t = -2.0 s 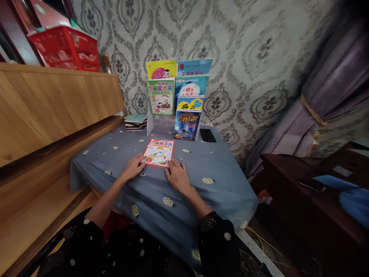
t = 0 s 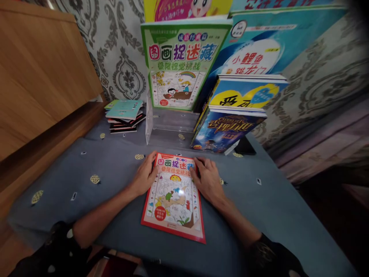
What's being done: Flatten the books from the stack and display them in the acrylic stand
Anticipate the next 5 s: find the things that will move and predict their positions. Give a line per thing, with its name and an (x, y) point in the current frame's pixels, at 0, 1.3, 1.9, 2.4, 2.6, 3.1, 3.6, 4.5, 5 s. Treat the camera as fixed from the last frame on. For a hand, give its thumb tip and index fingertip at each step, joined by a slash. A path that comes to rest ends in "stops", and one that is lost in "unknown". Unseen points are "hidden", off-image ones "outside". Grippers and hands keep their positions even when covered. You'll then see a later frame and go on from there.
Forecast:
red-bordered picture puzzle book: (174, 192) (174, 195) (172, 159) (165, 156) (171, 116) (188, 19) (192, 19) (182, 33) (177, 44)
left hand: (158, 166)/(157, 152) (171, 145)/(171, 150) (136, 103)/(145, 111) (147, 148)/(147, 132) (142, 120)/(141, 105) (148, 54)/(145, 38) (153, 53)/(149, 33) (146, 61)/(144, 41) (145, 66)/(143, 51)
right hand: (191, 167)/(192, 159) (188, 166)/(175, 164) (198, 157)/(184, 151) (187, 163)/(178, 157) (199, 131)/(187, 127) (211, 61)/(204, 49) (210, 62)/(204, 48) (221, 55)/(207, 64) (203, 65)/(197, 64)

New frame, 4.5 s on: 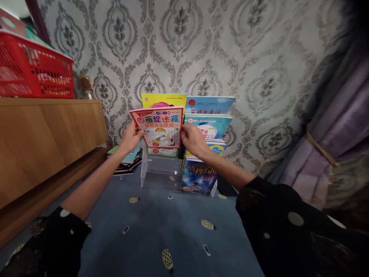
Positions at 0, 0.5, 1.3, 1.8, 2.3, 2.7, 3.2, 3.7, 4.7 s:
red-bordered picture puzzle book: (160, 130) (159, 132) (162, 137) stops
left hand: (144, 131)/(143, 122) (143, 133)/(143, 125) (146, 135)/(146, 130) (148, 134)/(147, 130) (149, 133)/(148, 129) (150, 136)/(149, 131) (148, 136)/(147, 130) unknown
right hand: (184, 132)/(178, 135) (176, 135)/(174, 134) (182, 138)/(180, 128) (180, 138)/(177, 128) (178, 139)/(177, 128) (179, 139)/(177, 129) (177, 140)/(175, 130) (175, 141)/(173, 132) (163, 177)/(160, 167)

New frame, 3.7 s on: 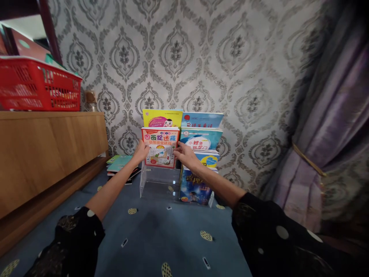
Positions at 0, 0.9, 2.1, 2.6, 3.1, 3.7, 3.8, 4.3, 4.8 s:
Journey to the West book with teal back cover: (119, 164) (119, 164) (122, 169) (109, 208) (116, 243) (130, 251) (141, 253) (150, 263) (153, 263)
right hand: (174, 152)/(171, 144) (162, 186)/(159, 176) (154, 224)/(146, 222) (154, 224)/(146, 224) (153, 229)/(145, 227) (160, 226)/(154, 218) (164, 225)/(160, 217) (172, 225)/(167, 215) (172, 225)/(167, 215)

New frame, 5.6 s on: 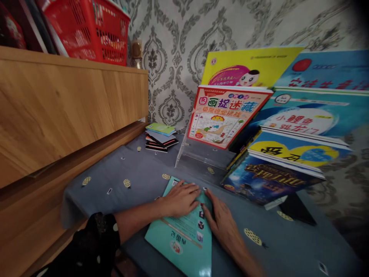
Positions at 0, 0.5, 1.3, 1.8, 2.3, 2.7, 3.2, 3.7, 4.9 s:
Journey to the West book with teal back cover: (182, 222) (182, 222) (172, 262) (167, 261) (175, 258) (184, 247) (188, 234) stops
left hand: (200, 203)/(203, 193) (189, 203)/(192, 191) (187, 227)/(195, 213) (183, 231)/(188, 238) (174, 234)/(184, 229) (176, 223)/(184, 209) (178, 204)/(179, 191) (185, 204)/(186, 193) (212, 213)/(219, 206)
right hand: (204, 206)/(204, 191) (204, 214)/(204, 196) outside outside outside outside/(205, 268) (227, 253)/(212, 230) (210, 224)/(205, 207) (214, 224)/(208, 208)

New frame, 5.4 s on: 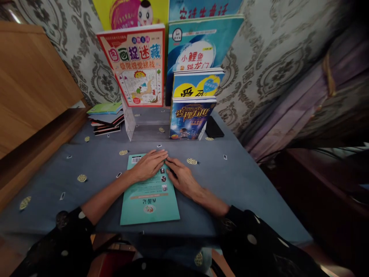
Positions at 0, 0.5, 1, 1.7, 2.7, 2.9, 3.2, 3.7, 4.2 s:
Journey to the West book with teal back cover: (149, 185) (149, 185) (149, 185) (149, 185) (149, 185) (146, 185) (149, 201) (144, 205) (150, 155)
left hand: (163, 163)/(170, 156) (164, 172)/(172, 165) (166, 187)/(174, 177) (173, 234)/(178, 206) (133, 230)/(138, 209) (133, 230)/(136, 209) (125, 241)/(134, 225) (102, 232)/(110, 212) (123, 149)/(132, 148)
right hand: (167, 170)/(160, 161) (170, 180)/(162, 171) (174, 196)/(165, 185) (185, 232)/(170, 216) (177, 229)/(166, 211) (173, 230)/(163, 207) (179, 242)/(166, 228) (184, 224)/(171, 211) (171, 160)/(172, 166)

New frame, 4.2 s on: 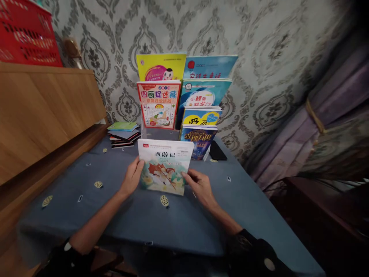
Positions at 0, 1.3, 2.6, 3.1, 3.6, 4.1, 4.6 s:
Journey to the West book with teal back cover: (164, 167) (166, 192) stops
left hand: (145, 159)/(150, 160) (153, 175)/(157, 168) (174, 171)/(181, 168) (175, 172)/(181, 169) (175, 175)/(182, 173) (177, 184)/(185, 181) (179, 198)/(189, 195)
right hand: (182, 173)/(181, 180) (179, 177)/(173, 174) (179, 177)/(173, 175) (180, 177)/(174, 175) (182, 181)/(175, 179) (185, 190)/(177, 188) (191, 205)/(182, 202)

